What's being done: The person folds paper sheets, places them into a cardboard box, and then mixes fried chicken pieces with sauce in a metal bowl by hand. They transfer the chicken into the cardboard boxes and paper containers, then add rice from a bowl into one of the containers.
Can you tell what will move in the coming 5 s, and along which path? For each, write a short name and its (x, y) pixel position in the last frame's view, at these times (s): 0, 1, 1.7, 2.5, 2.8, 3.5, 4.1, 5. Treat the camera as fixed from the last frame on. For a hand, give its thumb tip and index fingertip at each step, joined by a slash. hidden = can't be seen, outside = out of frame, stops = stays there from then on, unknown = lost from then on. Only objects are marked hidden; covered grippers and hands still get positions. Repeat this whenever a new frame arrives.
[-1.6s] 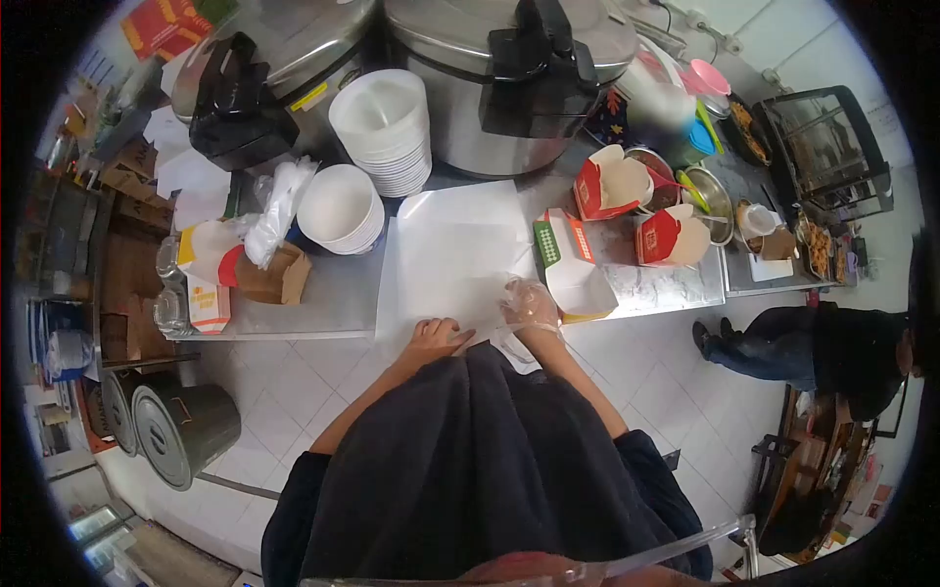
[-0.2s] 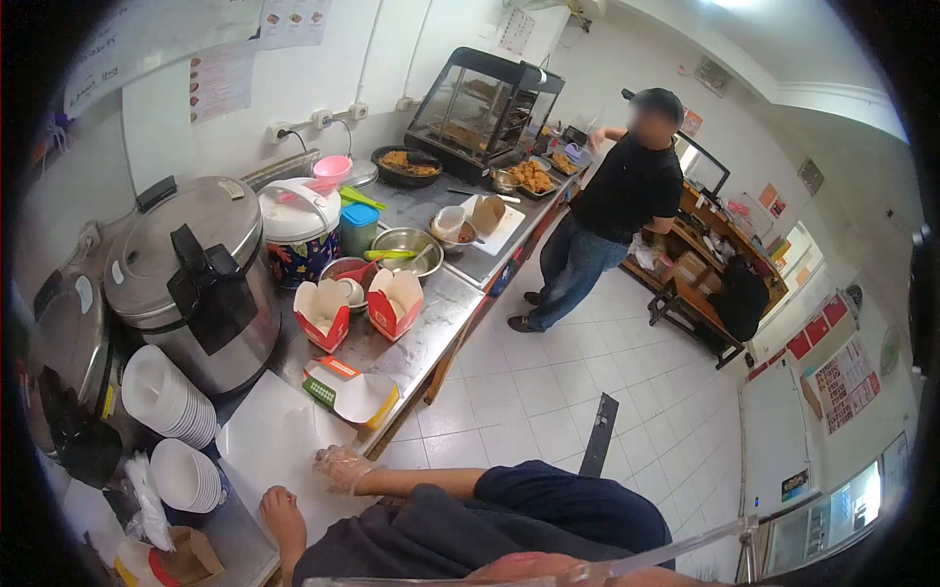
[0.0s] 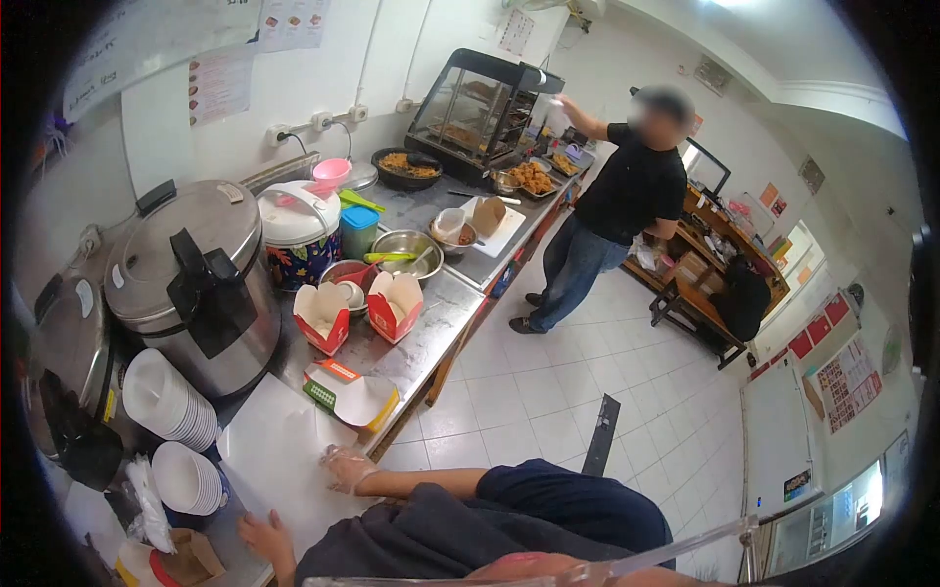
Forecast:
white paper sheet: (286, 470) (277, 467) (241, 469) (290, 514) (291, 510) (295, 507) (306, 513) (309, 516)
left hand: (274, 517)/(254, 511) (259, 529)/(248, 507) (249, 542)/(241, 529) (292, 564)/(289, 551) (303, 564)/(293, 553) (288, 555)/(287, 554) (294, 558)/(284, 561) (297, 556)/(278, 559)
right hand: (337, 485)/(329, 466) (353, 469)/(349, 464) (331, 428)/(323, 428) (335, 506)/(323, 486) (326, 506)/(321, 493) (348, 482)/(353, 483) (355, 486)/(357, 486) (360, 492)/(364, 490)

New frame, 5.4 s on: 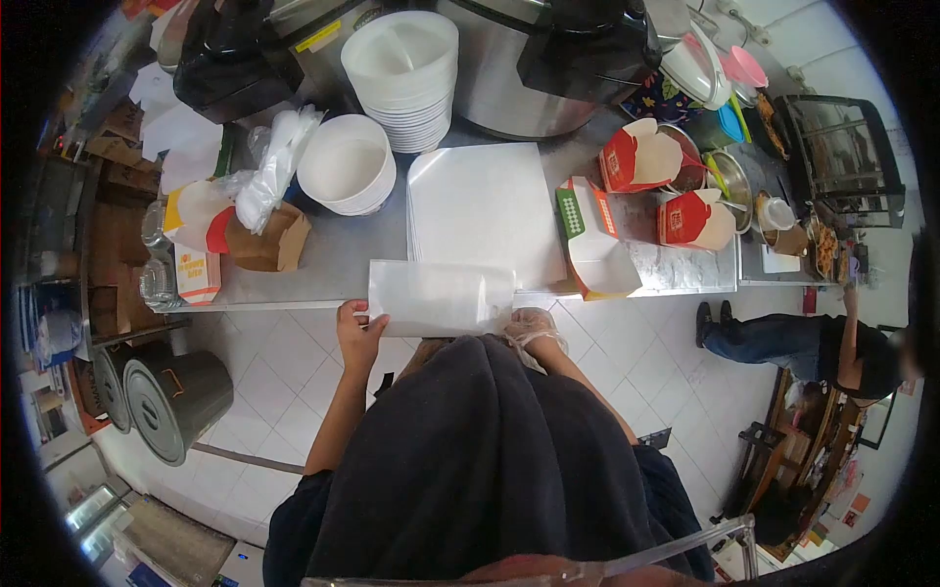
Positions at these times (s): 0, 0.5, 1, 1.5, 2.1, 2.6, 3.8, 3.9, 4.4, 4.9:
white paper sheet: (441, 298) (436, 279) (439, 277) (442, 275) (443, 274) (442, 274) (446, 269) (446, 268) (445, 268) (436, 271)
left hand: (386, 317)/(364, 304) (380, 304)/(356, 294) (449, 307)/(435, 274) (449, 303)/(436, 268) (450, 300)/(436, 267) (451, 302)/(436, 268) (451, 301)/(437, 266) (451, 300)/(438, 266) (447, 299)/(437, 264) (438, 313)/(437, 308)
right hand: (507, 327)/(512, 327) (509, 299)/(515, 297) (507, 298)/(514, 298) (509, 295)/(515, 296) (508, 294)/(516, 292) (508, 295)/(515, 294) (480, 319)/(476, 303) (481, 319)/(476, 303) (480, 324)/(471, 300) (486, 314)/(475, 294)

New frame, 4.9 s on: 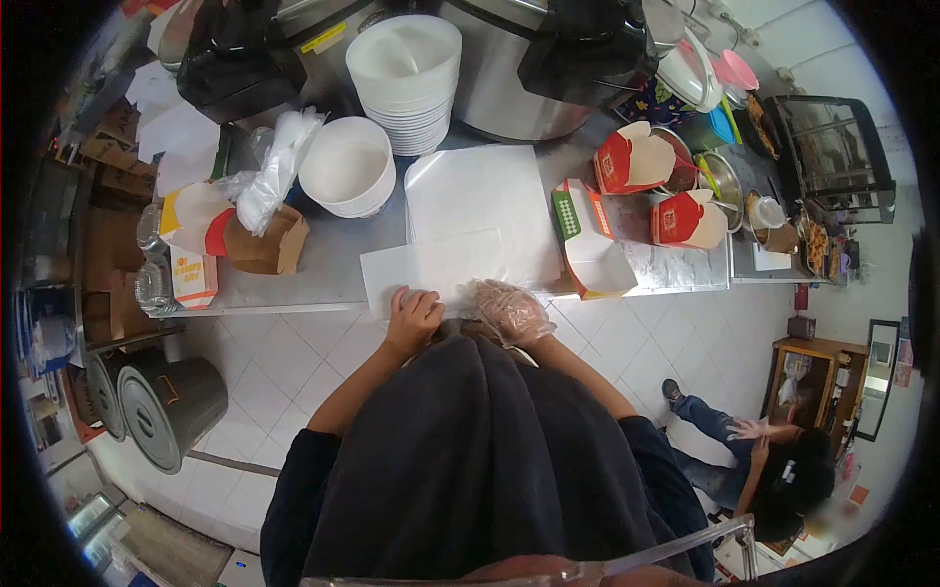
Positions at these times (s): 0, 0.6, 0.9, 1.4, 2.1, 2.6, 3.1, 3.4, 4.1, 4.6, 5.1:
white paper sheet: (435, 273) (436, 276) (438, 278) (465, 296) (513, 276) (515, 265) (634, 218) (772, 219) (643, 267) (639, 270) (625, 281)
left hand: (437, 314)/(436, 309) (433, 316)/(435, 311) (432, 312)/(434, 308) (436, 314)/(432, 311) (394, 312)/(381, 283) (487, 277)/(473, 245) (458, 272)/(472, 268) (436, 263)/(459, 252) (588, 313)/(597, 292) (605, 303)/(602, 292) (591, 298)/(589, 290)
right hand: (485, 314)/(474, 295) (457, 323)/(452, 313) (458, 321)/(453, 311) (542, 311)/(547, 289) (530, 273)/(528, 268) (527, 252)/(530, 249) (660, 206)/(654, 208) (712, 262)/(712, 259) (632, 310)/(633, 292) (624, 300)/(618, 283) (615, 292)/(613, 274)

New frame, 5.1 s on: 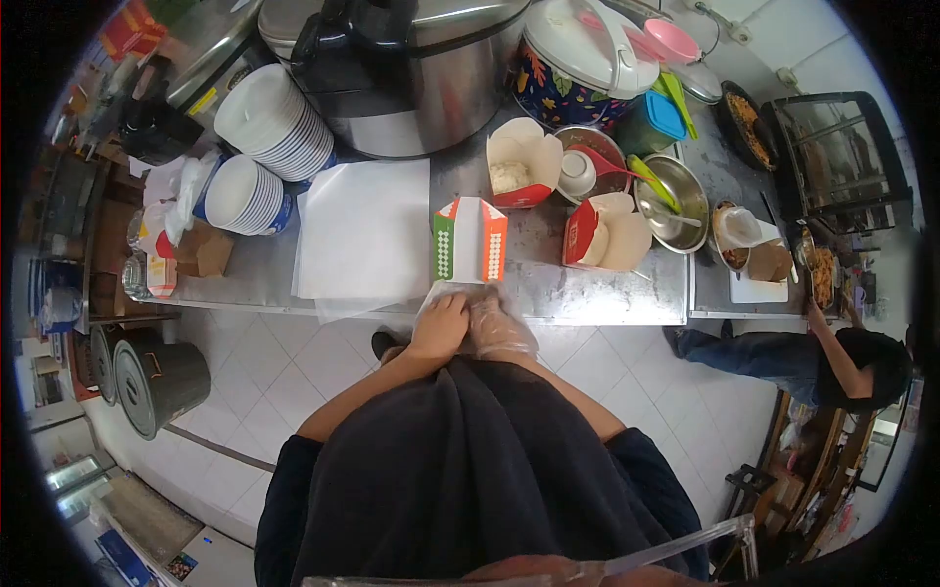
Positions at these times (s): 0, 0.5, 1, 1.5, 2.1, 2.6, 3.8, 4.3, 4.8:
white paper sheet: (467, 305) (467, 308) (469, 315) (526, 336) (689, 394) (761, 352) (789, 235) stops
green, orange and white cardboard box: (470, 264) (470, 266) (469, 270) (554, 292) (713, 369) (775, 334) (771, 210) stops
metal bowl of fried chicken with orange sauce: (802, 245) (802, 245) (802, 245) (802, 245) (802, 245) (802, 245) (808, 257) (786, 273) hidden
left hand: (463, 323)/(462, 314) (459, 320)/(461, 310) (444, 315)/(439, 276) (524, 315)/(526, 282) (702, 374)/(700, 360) (780, 338)/(774, 310) (804, 285)/(809, 274) (778, 289)/(784, 282) (669, 420)/(655, 411)
right hand: (477, 318)/(483, 297) (479, 310)/(477, 296) (502, 316)/(505, 284) (559, 360)/(580, 337) (714, 419)/(719, 409) (774, 365)/(770, 364) (814, 269)/(810, 269) (797, 290)/(796, 292) (827, 265)/(825, 253)

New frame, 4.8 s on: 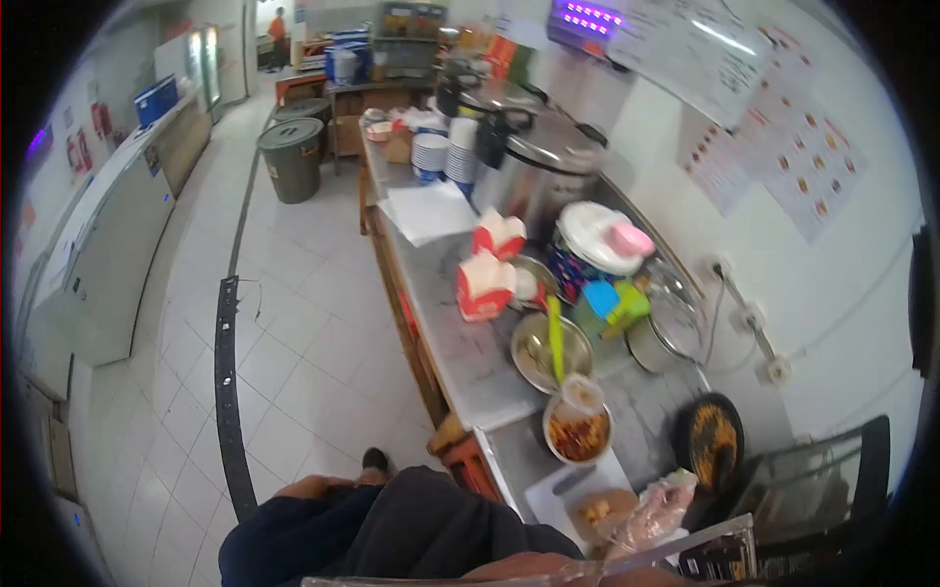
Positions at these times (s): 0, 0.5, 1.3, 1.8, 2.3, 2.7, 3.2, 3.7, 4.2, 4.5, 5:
clear plastic glove: hidden hidden hidden (431, 112) (421, 81) (394, 100) (319, 174) (260, 296) (326, 458) (360, 537) outside
left hand: (364, 492)/(369, 482) (323, 356)/(324, 354) (398, 127)/(403, 122) (422, 115)/(421, 114) (422, 75)/(423, 75) (408, 88)/(410, 93) (327, 167)/(341, 167) (300, 287)/(295, 281) (369, 443)/(375, 490) (359, 541)/(374, 571) outside
right hand: (659, 486)/(668, 481) (433, 266)/(442, 254) (399, 138)/(402, 135) (394, 148)/(398, 150) (383, 140)/(387, 145) (354, 99)/(397, 126) (291, 206)/(301, 213) (193, 278)/(242, 303) (299, 480)/(306, 512) (355, 553)/outside outside

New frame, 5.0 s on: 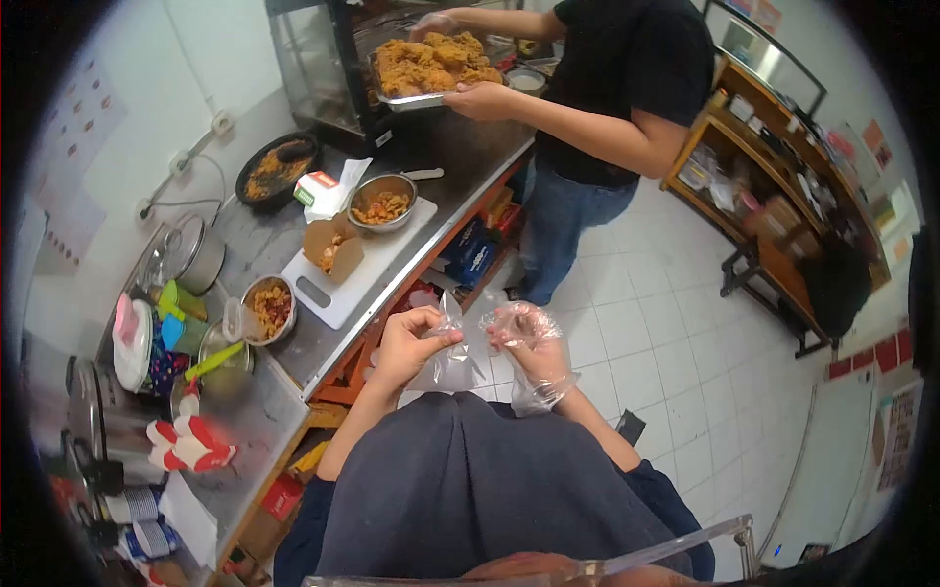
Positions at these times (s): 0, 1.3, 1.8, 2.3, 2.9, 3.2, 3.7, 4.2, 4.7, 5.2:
clear plastic glove: (448, 352) (373, 247) (334, 218) (317, 197) (358, 170) hidden hidden hidden hidden hidden
left hand: (458, 339)/(455, 337) (371, 249)/(365, 246) (308, 224)/(308, 225) (369, 216)/(366, 209) (391, 212)/(388, 205) (409, 214)/(409, 212) (386, 243)/(388, 246) (382, 232)/(385, 239) (382, 238)/(383, 240) (380, 241)/(379, 245)
right hand: (495, 337)/(500, 311) (376, 237)/(377, 237) (364, 211)/(367, 202) (356, 191)/(350, 192) (381, 127)/(363, 141) (414, 115)/(400, 124) (373, 225)/(364, 195) (386, 223)/(376, 195) (385, 215)/(373, 197) (381, 225)/(372, 208)

